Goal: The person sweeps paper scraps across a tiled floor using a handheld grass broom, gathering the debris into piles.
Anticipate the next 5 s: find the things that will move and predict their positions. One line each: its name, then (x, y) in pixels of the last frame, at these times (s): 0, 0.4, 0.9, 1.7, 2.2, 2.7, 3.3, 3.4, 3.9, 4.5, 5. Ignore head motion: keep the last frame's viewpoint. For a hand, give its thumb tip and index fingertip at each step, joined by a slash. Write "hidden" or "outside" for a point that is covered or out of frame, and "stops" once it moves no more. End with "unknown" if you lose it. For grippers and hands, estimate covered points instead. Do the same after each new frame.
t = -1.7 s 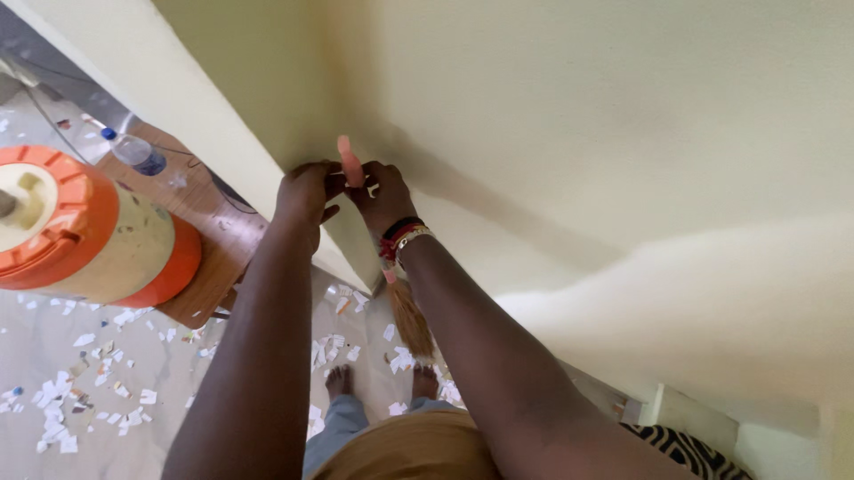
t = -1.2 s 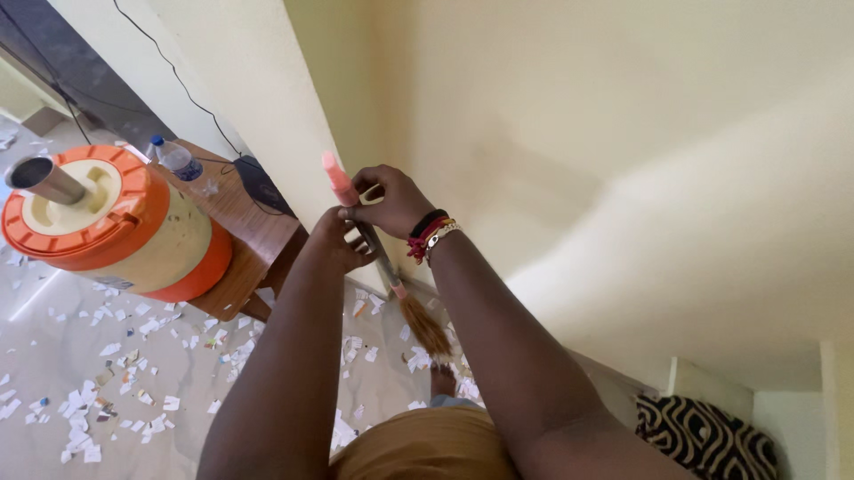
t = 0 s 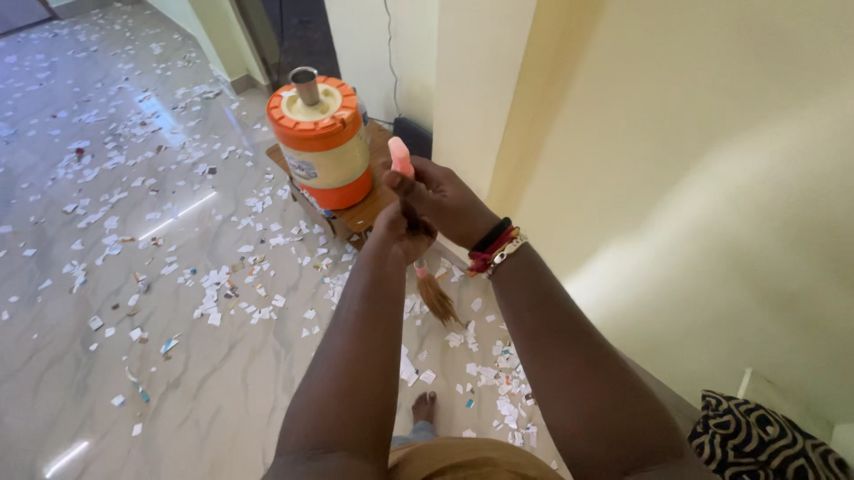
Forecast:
grass broom with pink and grey handle: (416, 256) (355, 250) (223, 237) (143, 149) (111, 86) (84, 84) (41, 80) (40, 77) (39, 37) (52, 6) outside
left hand: (414, 186)/(422, 192) (359, 212)/(369, 221) (230, 216)/(235, 230) (172, 158)/(178, 174) (141, 101)/(145, 116) (99, 95)/(100, 104) (65, 94)/(64, 107) (65, 92)/(63, 105) (59, 53)/(64, 61) (79, 26)/(81, 34) (60, 2)/(56, 7)
right hand: (396, 176)/(393, 186) (378, 211)/(369, 265) (217, 216)/(197, 237) (146, 177)/(148, 192) (122, 91)/(114, 106) (97, 104)/(87, 105) (62, 95)/(47, 101) (60, 91)/(45, 97) (53, 52)/(42, 53) (61, 17)/(55, 16) (47, 2)/(43, 1)

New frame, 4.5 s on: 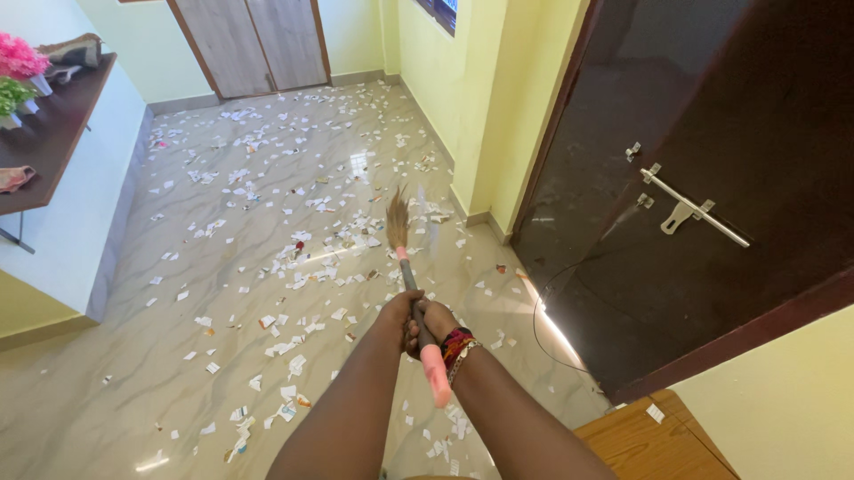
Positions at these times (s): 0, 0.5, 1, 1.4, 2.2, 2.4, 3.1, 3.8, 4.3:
grass broom with pink and grey handle: (407, 275) (388, 218) (363, 174) (373, 146) (378, 110) (366, 101) (331, 57) (348, 35) (345, 23)
left hand: (420, 290)/(418, 308) (401, 226)/(396, 237) (374, 179)/(371, 188) (374, 147)/(375, 152) (379, 115)/(381, 118) (369, 107)/(371, 110) (337, 71)/(341, 74) (352, 46)/(349, 51) (350, 33)/(349, 39)
right hand: (417, 307)/(415, 319) (393, 238)/(391, 241) (364, 180)/(361, 182) (374, 150)/(369, 152) (379, 115)/(375, 119) (370, 103)/(367, 106) (335, 62)/(330, 64) (349, 39)/(345, 41) (347, 28)/(345, 30)

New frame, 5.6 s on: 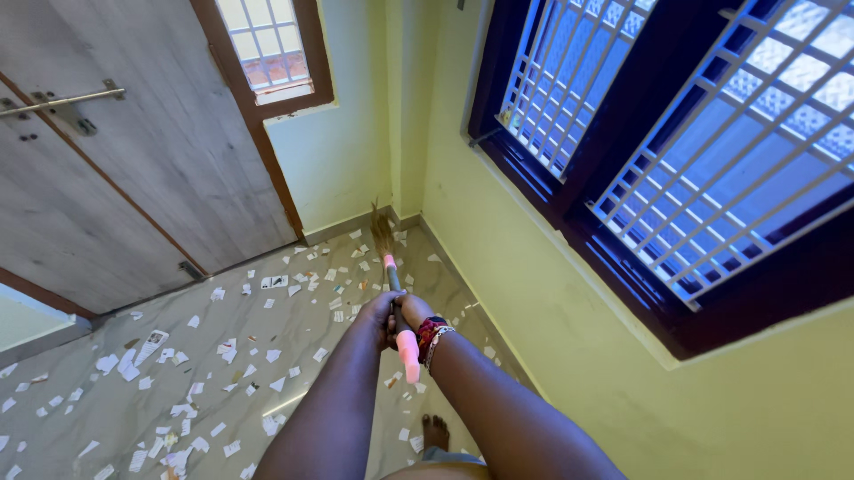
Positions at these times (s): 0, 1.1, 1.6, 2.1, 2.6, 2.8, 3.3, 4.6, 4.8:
grass broom with pink and grey handle: (394, 280) (386, 228) (380, 234) (354, 240) (372, 219) (375, 215) (336, 241) (230, 255) (216, 266)
left hand: (401, 292)/(397, 305) (394, 247)/(390, 253) (386, 252)/(389, 258) (372, 256)/(374, 261) (387, 240)/(391, 244) (384, 232)/(385, 238) (347, 255)/(349, 260) (255, 267)/(262, 269) (236, 275)/(243, 276)
right hand: (399, 298)/(391, 308) (391, 242)/(381, 250) (383, 250)/(375, 255) (367, 255)/(366, 261) (387, 241)/(383, 251) (379, 233)/(374, 240) (343, 257)/(341, 264) (252, 262)/(258, 272) (231, 274)/(236, 283)

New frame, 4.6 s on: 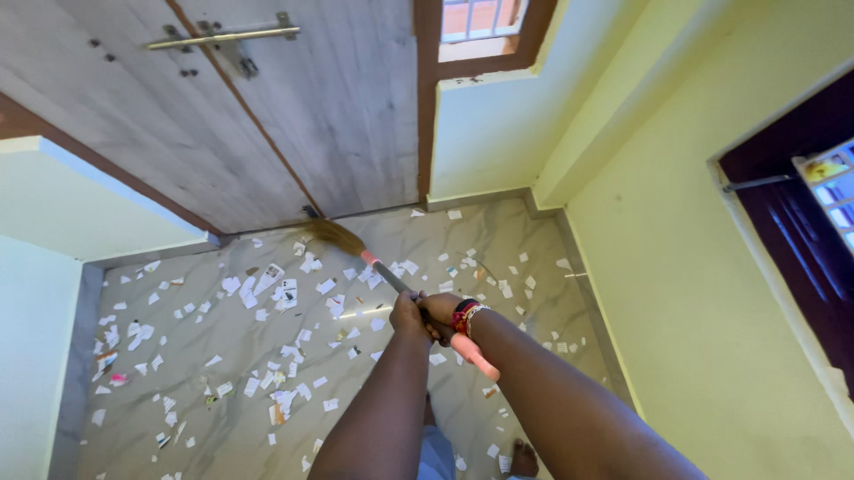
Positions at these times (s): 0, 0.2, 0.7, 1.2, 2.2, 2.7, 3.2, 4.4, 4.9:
grass broom with pink and grey handle: (390, 277) (370, 281) (346, 304) (476, 262) (469, 286) (481, 239) (423, 292) (253, 254) (245, 212)
left hand: (411, 293)/(417, 294) (388, 294)/(393, 293) (376, 308)/(386, 310) (497, 288)/(504, 291) (500, 301)/(510, 305) (506, 262)/(512, 265) (452, 297)/(459, 301) (294, 254)/(300, 258) (271, 210)/(280, 213)
right hand: (417, 301)/(425, 320) (388, 303)/(394, 318) (381, 316)/(395, 333) (508, 302)/(511, 320) (507, 306)/(523, 325) (514, 271)/(520, 285) (463, 305)/(472, 314) (291, 263)/(300, 274) (274, 215)/(280, 221)

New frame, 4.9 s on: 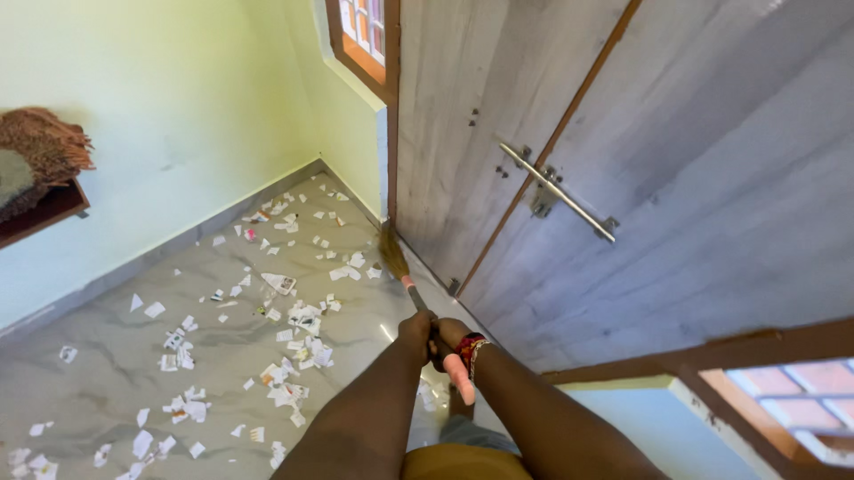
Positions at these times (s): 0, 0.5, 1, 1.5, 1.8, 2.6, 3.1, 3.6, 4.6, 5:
grass broom with pink and grey handle: (416, 299) (385, 307) (431, 268) (400, 314) (311, 337) (285, 266) (344, 174) (320, 169) (249, 173) (258, 174)
left hand: (432, 314)/(435, 322) (415, 308)/(422, 313) (458, 290)/(461, 296) (422, 329)/(425, 338) (347, 341)/(351, 345) (310, 273)/(317, 279) (360, 186)/(363, 191) (337, 177)/(341, 183) (283, 183)/(288, 185) (279, 179)/(284, 183)
right hand: (428, 327)/(427, 339) (425, 314)/(435, 319) (458, 297)/(460, 309) (419, 346)/(420, 359) (350, 347)/(359, 357) (317, 278)/(315, 288) (363, 195)/(360, 205) (337, 181)/(335, 185) (287, 185)/(295, 190) (282, 181)/(283, 190)

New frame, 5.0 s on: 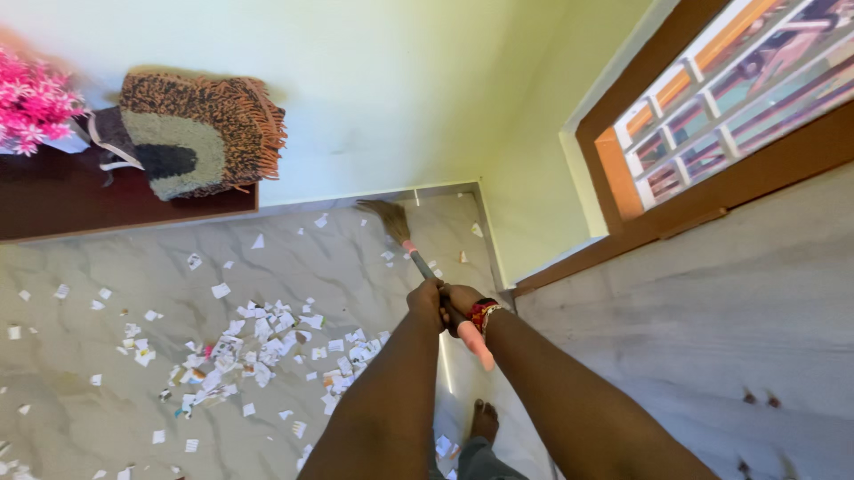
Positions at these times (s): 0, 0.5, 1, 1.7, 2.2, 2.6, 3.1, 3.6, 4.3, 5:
grass broom with pink and grey handle: (422, 265) (335, 312) (395, 293) (518, 278) (444, 299) (420, 339) (528, 348) (443, 369) (337, 398) (402, 313)
left hand: (439, 280)/(443, 288) (367, 318)/(374, 318) (428, 314)/(432, 315) (528, 311)/(526, 317) (459, 319)/(458, 330) (453, 351)/(455, 352) (539, 376)/(538, 384) (462, 390)/(467, 398) (384, 401)/(388, 401) (434, 331)/(439, 334)
right hand: (441, 285)/(438, 300) (369, 327)/(381, 340) (436, 327)/(442, 345) (525, 317)/(519, 329) (458, 332)/(459, 341) (467, 367)/(477, 382) (537, 384)/(534, 401) (465, 404)/(464, 421) (393, 414)/(402, 430) (439, 352)/(442, 369)

